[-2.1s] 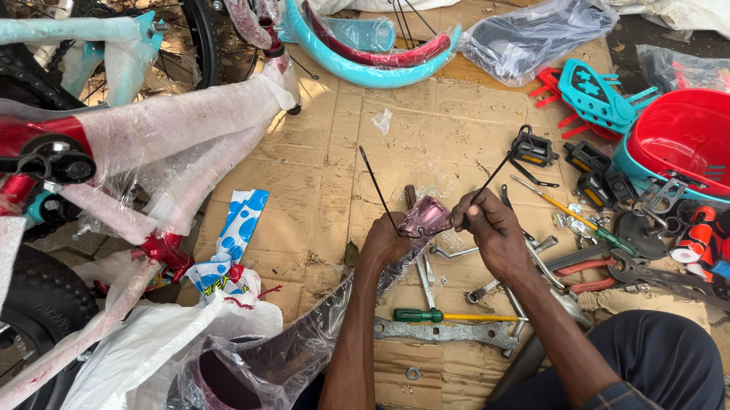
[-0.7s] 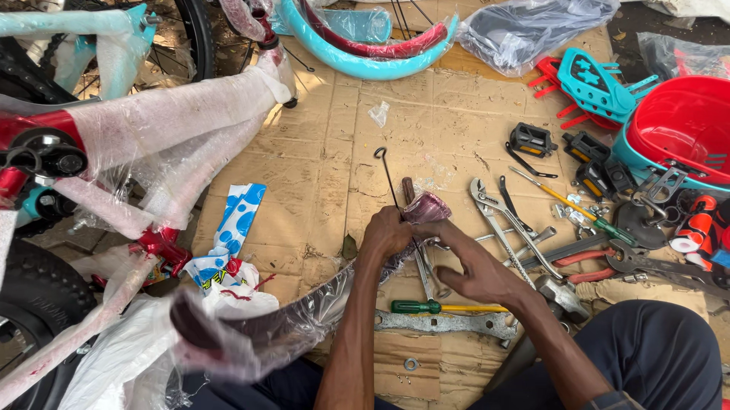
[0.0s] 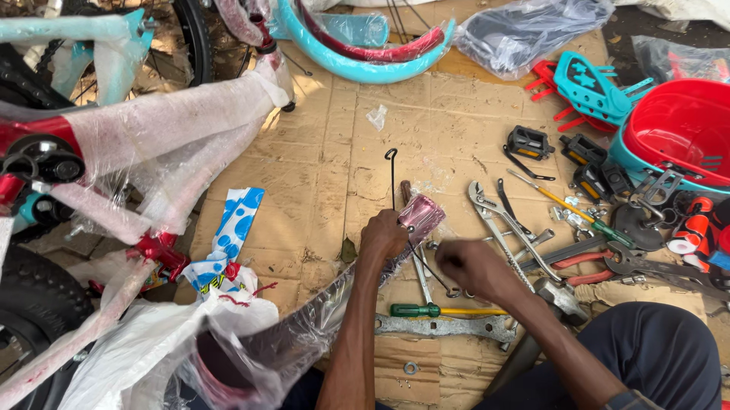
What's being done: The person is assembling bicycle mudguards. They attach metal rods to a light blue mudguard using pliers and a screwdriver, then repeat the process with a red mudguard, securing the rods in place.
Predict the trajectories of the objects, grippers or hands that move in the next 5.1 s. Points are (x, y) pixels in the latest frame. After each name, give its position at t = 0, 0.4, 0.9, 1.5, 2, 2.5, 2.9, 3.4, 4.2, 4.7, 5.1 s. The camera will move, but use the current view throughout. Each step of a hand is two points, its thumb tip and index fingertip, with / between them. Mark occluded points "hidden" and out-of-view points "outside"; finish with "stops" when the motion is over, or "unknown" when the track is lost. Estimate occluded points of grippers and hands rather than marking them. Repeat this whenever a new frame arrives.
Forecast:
red mudguard in plastic wrap: (310, 323) (317, 318) (319, 320) (316, 321) (316, 322) (315, 322) (316, 325) (313, 326) (310, 327) (337, 247) (321, 272)
black V-shaped metal stay rod: (408, 231) (407, 227) (406, 224) (408, 225) (406, 227) (404, 226) (403, 226) (403, 225) (412, 221) (517, 219) (515, 227)
left hand: (399, 234)/(397, 230) (408, 235)/(400, 230) (406, 236)/(399, 231) (406, 236)/(397, 230) (404, 238)/(396, 233) (401, 240)/(395, 239) (406, 230)/(397, 238) (403, 234)/(396, 236) (426, 226)/(413, 243) (460, 242)/(472, 181) (463, 274)/(494, 184)
right hand: (447, 268)/(446, 263) (422, 233)/(412, 221) (414, 233)/(411, 222) (418, 234)/(414, 226) (417, 235)/(420, 225) (416, 237)/(414, 228) (417, 235)/(418, 227) (416, 235)/(412, 226) (429, 224)/(433, 196) (504, 178)/(520, 143) (541, 189)/(541, 152)

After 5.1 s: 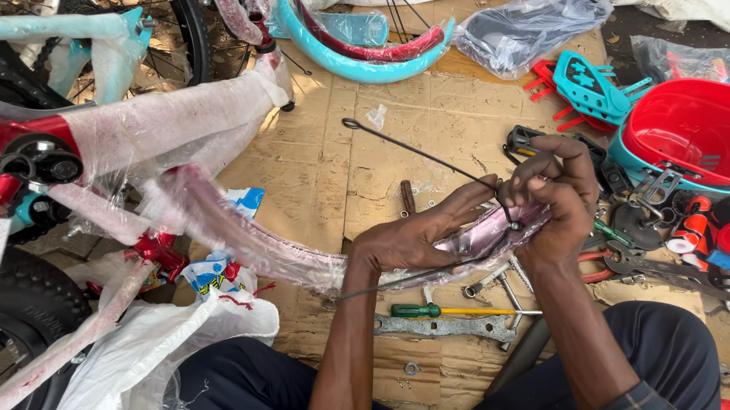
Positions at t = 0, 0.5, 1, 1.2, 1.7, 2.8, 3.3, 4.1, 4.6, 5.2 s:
red mudguard in plastic wrap: (319, 270) (329, 265) (366, 212) (356, 221) (379, 217) (352, 185) (357, 178) stops
black V-shaped metal stay rod: (511, 224) (518, 222) (491, 218) (470, 207) (476, 216) (424, 165) (420, 155) (421, 161) stops
large yellow screwdriver with green handle: (454, 311) (454, 311) (454, 311) (454, 311) (454, 311) (529, 281) (590, 221) (540, 253) stops
left hand: (461, 271)/(490, 182) (512, 276)/(476, 165) (501, 234)/(506, 218) (479, 203)/(487, 195) (480, 239)/(491, 208) (428, 178)/(443, 169) (420, 154)/(437, 145) (413, 134)/(427, 156) (411, 136)/(428, 157) (411, 135)/(420, 165)
right hand: (536, 186)/(536, 150) (560, 190)/(558, 157) (528, 180)/(540, 153) (493, 166)/(505, 136) (491, 154)/(514, 138) (509, 255)/(511, 218) (588, 307)/(588, 263) (580, 321)/(586, 285) stops

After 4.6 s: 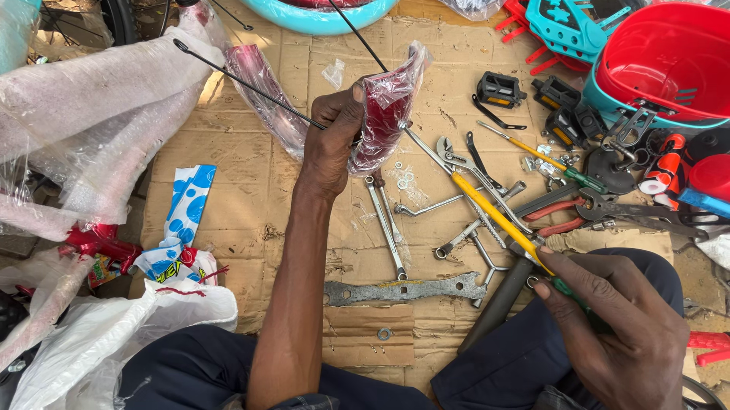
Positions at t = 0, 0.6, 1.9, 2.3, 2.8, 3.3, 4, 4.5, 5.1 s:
red mudguard in plastic wrap: (301, 148) (304, 146) (305, 155) (308, 157) (300, 152) (311, 160) (308, 164) (312, 166) (307, 161)
black V-shaped metal stay rod: (371, 123) (373, 124) (375, 130) (379, 138) (375, 145) (381, 153) (379, 154) (381, 149) (372, 153)
large yellow screwdriver with green handle: (502, 221) (504, 224) (512, 248) (514, 247) (523, 256) (517, 268) (512, 272) (517, 257) (500, 269)
left hand: (359, 91)/(381, 116) (358, 91)/(373, 126) (383, 112)/(396, 110) (385, 119)/(399, 118) (395, 139)/(402, 124) (401, 148)/(409, 131) (395, 143)/(405, 131) (383, 121)/(397, 144) (391, 133)/(399, 132)
right hand: (543, 290)/(549, 251) (544, 290)/(550, 253) (574, 294)/(541, 275) (564, 309)/(559, 283) (583, 299)/(554, 302) (569, 292)/(576, 263) (568, 316)/(544, 301) (553, 331)/(552, 284) (541, 334)/(543, 296)

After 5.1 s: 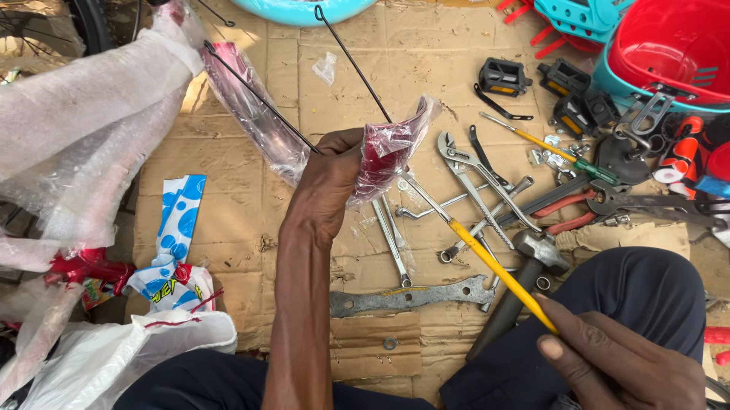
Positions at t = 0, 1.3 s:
red mudguard in plastic wrap: (299, 173) (384, 240)
black V-shaped metal stay rod: (367, 159) (483, 197)
large yellow screwdriver with green handle: (508, 279) (376, 332)
left hand: (386, 138)/(395, 136) (482, 244)/(450, 186)
right hand: (553, 342)/(554, 302) (457, 230)/(461, 215)

